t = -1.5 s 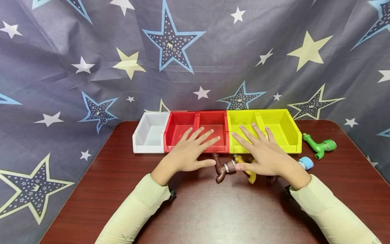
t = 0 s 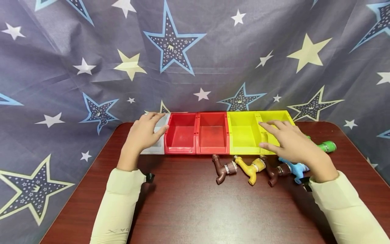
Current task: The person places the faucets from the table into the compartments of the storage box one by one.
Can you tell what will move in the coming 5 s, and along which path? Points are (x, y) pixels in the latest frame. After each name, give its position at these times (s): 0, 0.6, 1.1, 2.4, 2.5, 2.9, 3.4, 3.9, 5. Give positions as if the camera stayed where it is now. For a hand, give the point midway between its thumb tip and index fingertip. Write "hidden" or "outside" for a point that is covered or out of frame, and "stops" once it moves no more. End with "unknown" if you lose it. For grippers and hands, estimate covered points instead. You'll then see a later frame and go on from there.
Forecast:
green faucet: (323, 147) (323, 147) (323, 147) (323, 147) (323, 147) (320, 147) (319, 147) (321, 141) (311, 127)
left hand: (162, 121) (145, 121) (137, 122) (135, 128) stops
right hand: (253, 134) (273, 130) (286, 125) (306, 140) (306, 141) (306, 148) (307, 153) (306, 146) (295, 132)

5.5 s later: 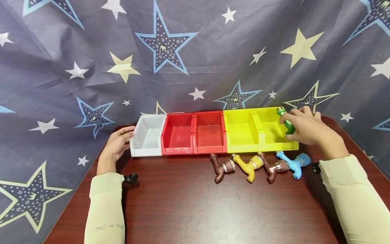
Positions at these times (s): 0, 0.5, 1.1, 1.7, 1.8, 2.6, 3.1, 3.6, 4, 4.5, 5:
green faucet: (288, 124) (274, 126) (267, 131) (267, 135) stops
light blue faucet: (295, 164) (295, 164) (295, 164) (295, 164) (295, 164) (295, 164) (295, 164) (293, 165) (296, 166) (302, 166) (290, 148)
right hand: (276, 131) (263, 133) (258, 134) (258, 136) (259, 137) (265, 139) (282, 157) (282, 172) (283, 173) (289, 173) (280, 158)

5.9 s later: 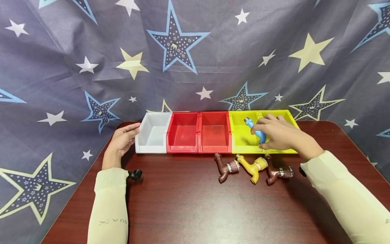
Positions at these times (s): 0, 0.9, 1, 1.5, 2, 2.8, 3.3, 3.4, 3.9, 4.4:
light blue faucet: (258, 134) (243, 131) (243, 131) (242, 135) (243, 136) stops
right hand: (250, 141) (234, 138) (233, 138) (233, 141) (236, 141) (244, 141) (260, 155) (262, 160) (276, 174) (268, 176)

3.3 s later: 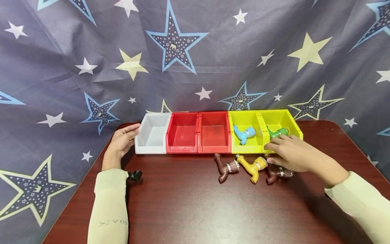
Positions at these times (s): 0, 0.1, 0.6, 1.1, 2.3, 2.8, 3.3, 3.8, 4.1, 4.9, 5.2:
brown faucet: (275, 174) (275, 174) (276, 171) (277, 170) (276, 156) (259, 142) (237, 135) (224, 125) (219, 123) (210, 127) (209, 129)
right hand: (259, 154) (262, 159) (276, 173) (268, 176) (272, 173) (255, 155) (231, 144) (218, 135) (211, 134) (203, 136) (202, 139)

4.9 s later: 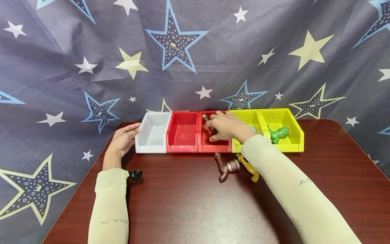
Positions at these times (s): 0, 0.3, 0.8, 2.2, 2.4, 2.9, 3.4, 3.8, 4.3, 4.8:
brown faucet: (210, 126) (209, 128) (207, 132) (209, 134) (212, 135) stops
right hand: (203, 135) (203, 138) (202, 141) (202, 136) (202, 134) (210, 134) (221, 132) (238, 129) (259, 124) (277, 121)

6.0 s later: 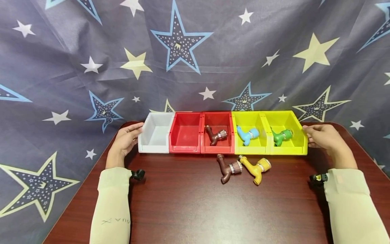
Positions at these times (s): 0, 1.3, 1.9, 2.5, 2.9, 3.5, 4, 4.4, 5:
left hand: (140, 126) (143, 116) (178, 125) (209, 147) (219, 162) (222, 177) (220, 180) (219, 185) (216, 179)

